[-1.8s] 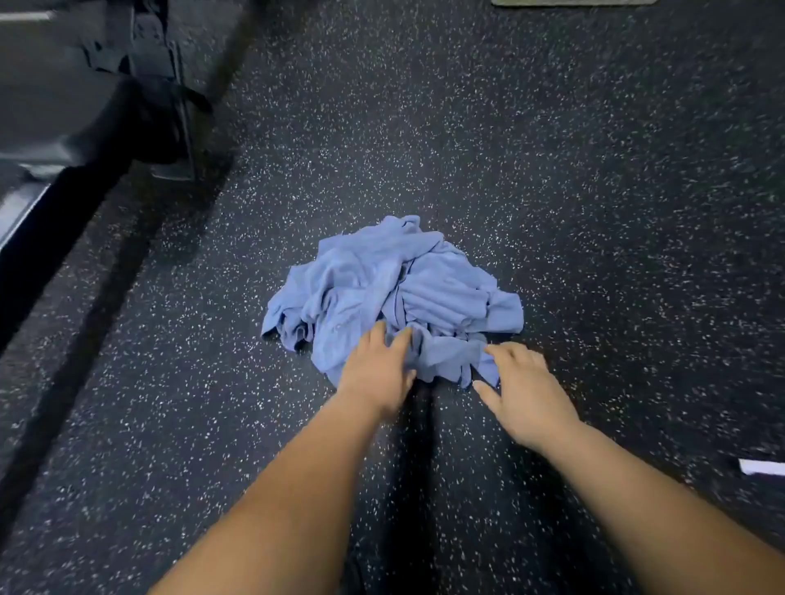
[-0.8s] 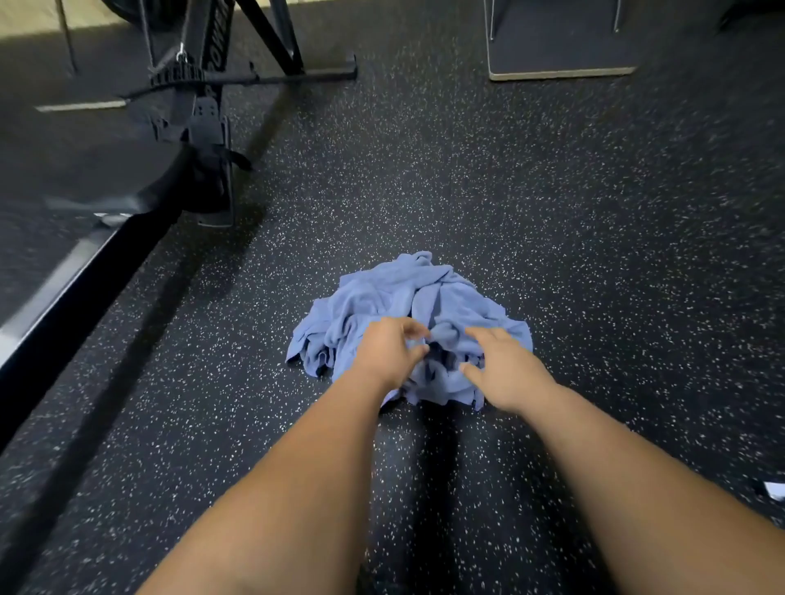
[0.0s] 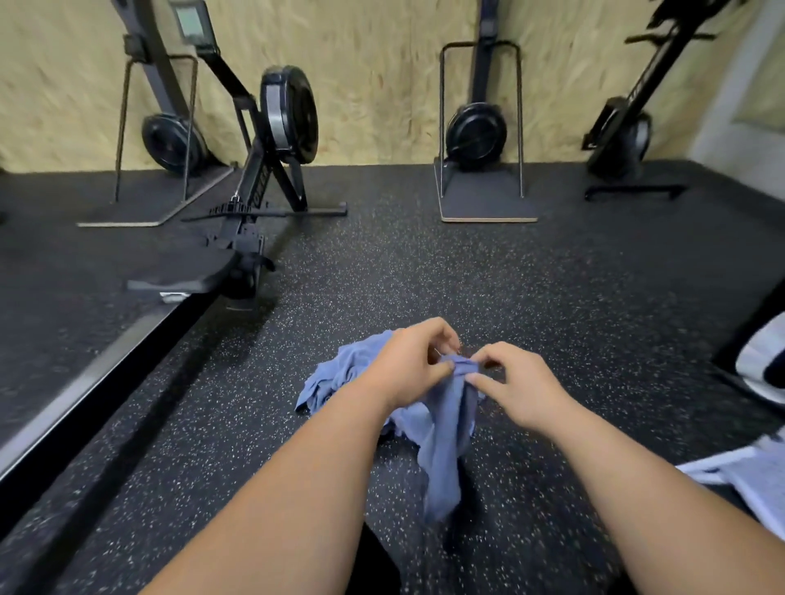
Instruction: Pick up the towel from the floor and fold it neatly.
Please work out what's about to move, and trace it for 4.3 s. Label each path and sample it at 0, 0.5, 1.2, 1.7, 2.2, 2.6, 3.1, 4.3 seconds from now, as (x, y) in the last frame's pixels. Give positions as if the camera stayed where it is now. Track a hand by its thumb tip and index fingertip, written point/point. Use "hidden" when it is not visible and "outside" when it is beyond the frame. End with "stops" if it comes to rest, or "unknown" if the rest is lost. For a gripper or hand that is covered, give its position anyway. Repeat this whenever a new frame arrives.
blue towel: (446, 429) (529, 454) (489, 408) (462, 378) (500, 398) (497, 384) (501, 392) (521, 394)
left hand: (444, 365)/(453, 351) (461, 366)/(467, 368) (447, 360)/(445, 366) (376, 305)/(374, 315) (491, 355)/(491, 355) (448, 318)/(448, 322) (484, 343)/(484, 347) (470, 337)/(475, 325)
right hand: (468, 379)/(469, 370) (545, 389)/(564, 387) (511, 361)/(522, 359) (512, 357)/(519, 357) (497, 359)/(498, 357) (519, 348)/(526, 347) (510, 351)/(510, 351) (516, 343)/(499, 327)

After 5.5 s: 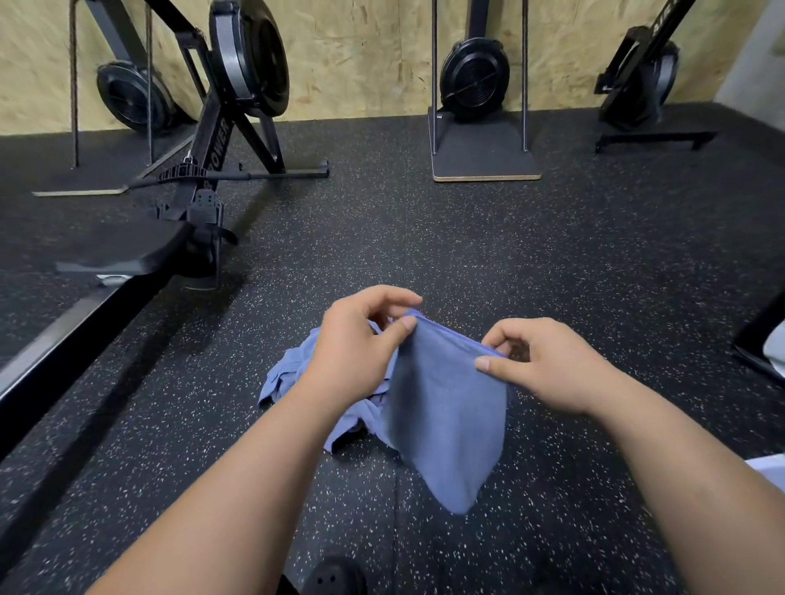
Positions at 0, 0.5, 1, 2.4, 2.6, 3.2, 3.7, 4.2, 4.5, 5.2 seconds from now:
blue towel: (446, 407) (425, 345) (429, 368) (460, 364) (463, 401) (443, 373) (452, 409) (463, 384) (449, 384) (434, 371)
left hand: (408, 321)/(418, 306) (332, 289)/(338, 278) (324, 294)/(331, 290) (356, 318)/(361, 320) (381, 324)/(386, 327) (435, 331)/(435, 333) (426, 341)/(452, 335) (409, 348)/(415, 331) (402, 310)/(402, 313) (390, 319)/(390, 317)
right hand: (478, 366)/(487, 363) (533, 336)/(534, 325) (536, 323)/(532, 311) (545, 296)/(545, 303) (525, 300)/(524, 307) (455, 332)/(452, 324) (458, 334)/(458, 324) (486, 313)/(474, 304) (508, 320)/(499, 316) (498, 320)/(492, 319)

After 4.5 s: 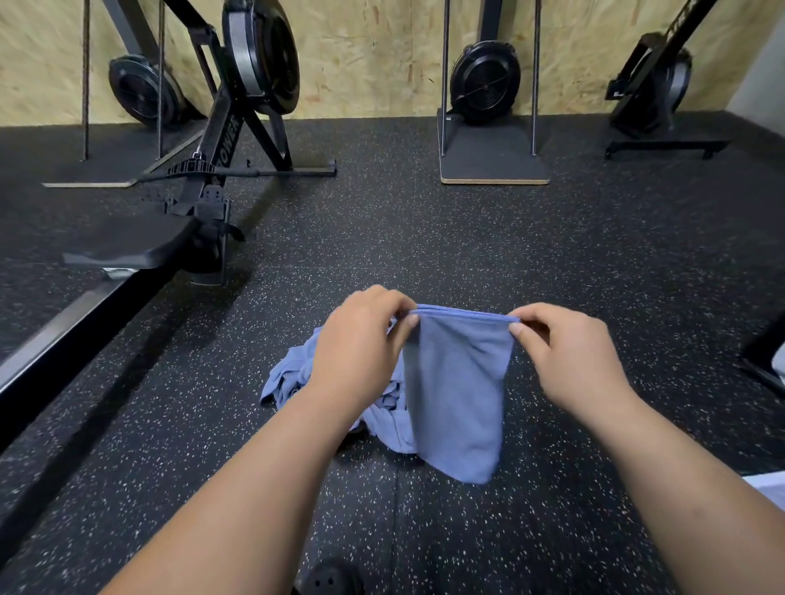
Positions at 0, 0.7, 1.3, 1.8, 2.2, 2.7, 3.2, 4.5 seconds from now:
blue towel: (456, 390) (441, 376) (464, 365) (462, 371) (470, 380) (440, 390) (431, 338) (459, 380)
left hand: (411, 314)/(411, 316) (398, 322)/(398, 320) (407, 307)/(402, 311) (401, 288)/(405, 295) (441, 335)/(429, 302) (426, 308)/(432, 304) (329, 284)/(339, 272) (451, 330)/(458, 335)
right hand: (517, 327)/(508, 323) (507, 327)/(501, 326) (518, 302)/(514, 303) (519, 295)/(506, 292) (487, 322)/(480, 316) (474, 396)/(471, 375) (508, 347)/(511, 333) (489, 337)/(485, 325)

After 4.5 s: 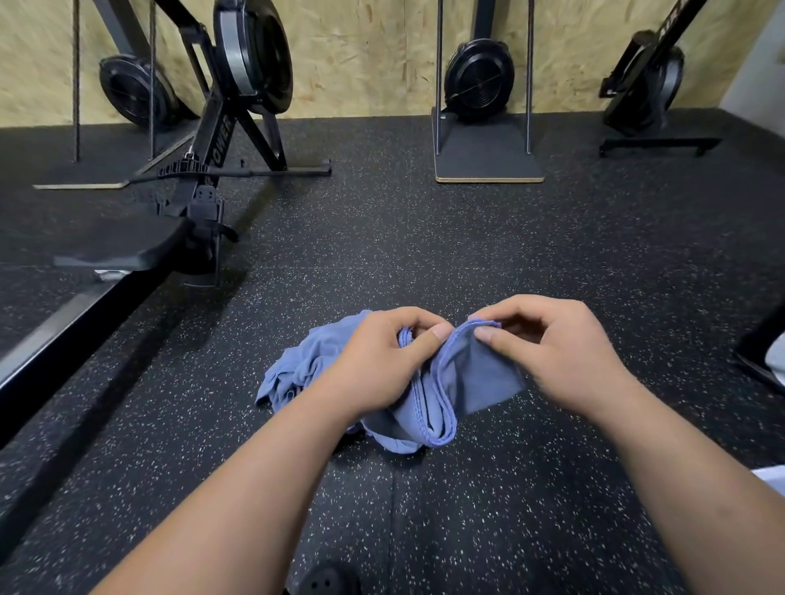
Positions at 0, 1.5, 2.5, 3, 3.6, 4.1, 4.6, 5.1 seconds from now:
blue towel: (451, 380) (463, 343) (455, 325) (455, 339) (456, 339) (458, 320) (458, 345) (460, 353)
left hand: (443, 329)/(450, 334) (395, 292)/(375, 314) (346, 274)/(334, 294) (339, 306)/(322, 283) (369, 341)/(369, 308) (359, 292)/(355, 314) (390, 314)/(375, 328) (442, 314)/(449, 338)
right hand: (482, 336)/(477, 324) (562, 289)/(572, 288) (579, 271)/(581, 282) (551, 307)/(571, 272) (542, 342)/(537, 301) (560, 300)/(560, 289) (535, 313)/(552, 296) (489, 357)/(469, 316)

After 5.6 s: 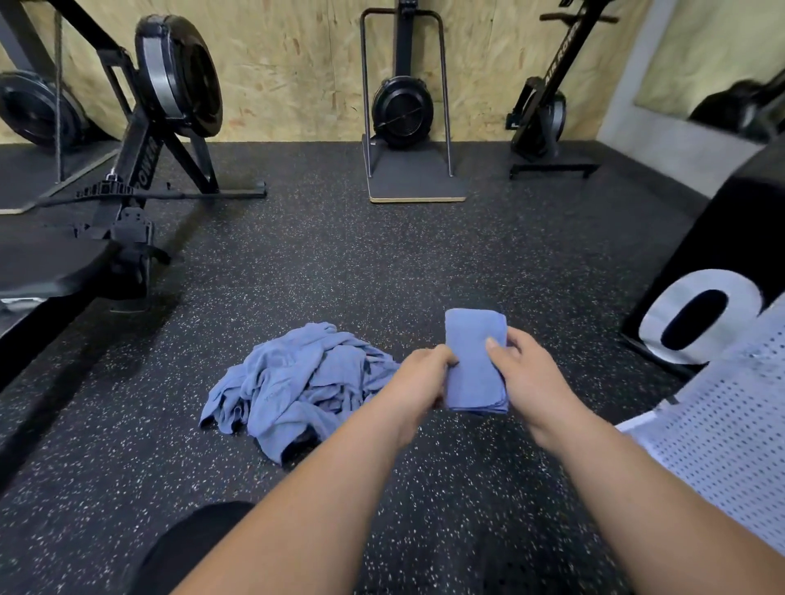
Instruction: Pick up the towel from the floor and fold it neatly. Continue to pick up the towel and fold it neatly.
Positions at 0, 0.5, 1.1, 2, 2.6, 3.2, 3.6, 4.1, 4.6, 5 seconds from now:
blue towel: (475, 359) (500, 418) (523, 453) (544, 438) stops
blue towel: hidden hidden hidden hidden hidden (305, 392) (299, 391) (314, 382) (304, 438) (390, 477)
left hand: (460, 356)/(460, 366) (489, 379)/(476, 401) (514, 453)/(505, 427) (535, 459)/(529, 433) (426, 436)/(417, 411) (304, 428)/(305, 398) (303, 417)/(295, 400) (308, 366)/(323, 362) (313, 342)/(310, 311) (377, 363)/(371, 337)
right hand: (488, 342)/(486, 333) (511, 418)/(503, 413) (537, 465)/(536, 451) (552, 454)/(553, 440) (457, 421)/(462, 405) (362, 417)/(358, 396) (351, 409)/(348, 390) (331, 374)/(323, 352) (331, 378)/(336, 384) (397, 366)/(408, 374)

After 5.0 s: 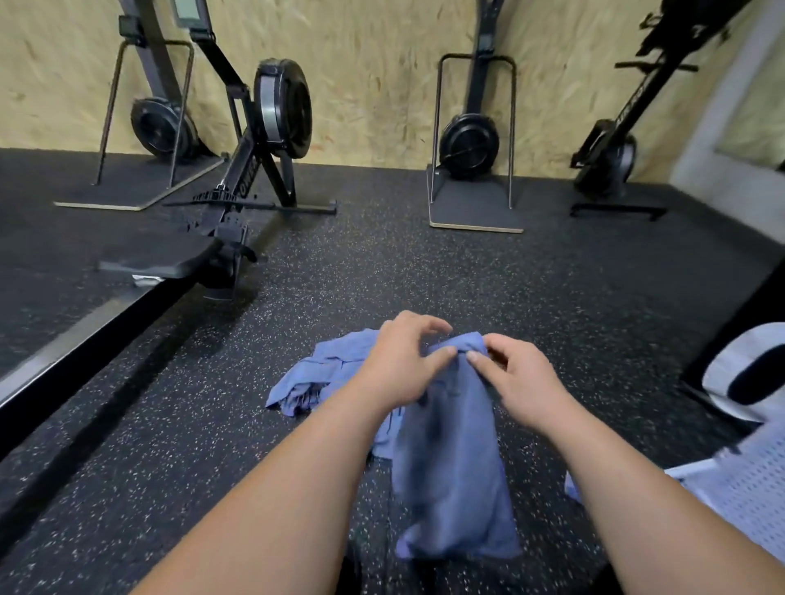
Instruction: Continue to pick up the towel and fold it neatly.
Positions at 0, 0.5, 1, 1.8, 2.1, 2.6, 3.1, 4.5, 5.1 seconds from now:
blue towel: (451, 448) (487, 427) (489, 388) (494, 382) (501, 388) (487, 360) (492, 380) (499, 392) (473, 336)
left hand: (451, 350)/(447, 330) (477, 336)/(469, 337) (447, 339)/(446, 322) (470, 334)/(476, 316) (481, 329)/(481, 334) (440, 306)/(441, 315) (451, 321)/(451, 319) (478, 317)/(485, 307) (406, 284)/(412, 277)
right hand: (467, 355)/(474, 365) (501, 370)/(506, 371) (518, 353)/(521, 355) (518, 344)/(521, 346) (501, 343)/(504, 341) (539, 345)/(535, 345) (543, 334)/(541, 329) (515, 351)/(512, 334) (550, 335)/(556, 336)

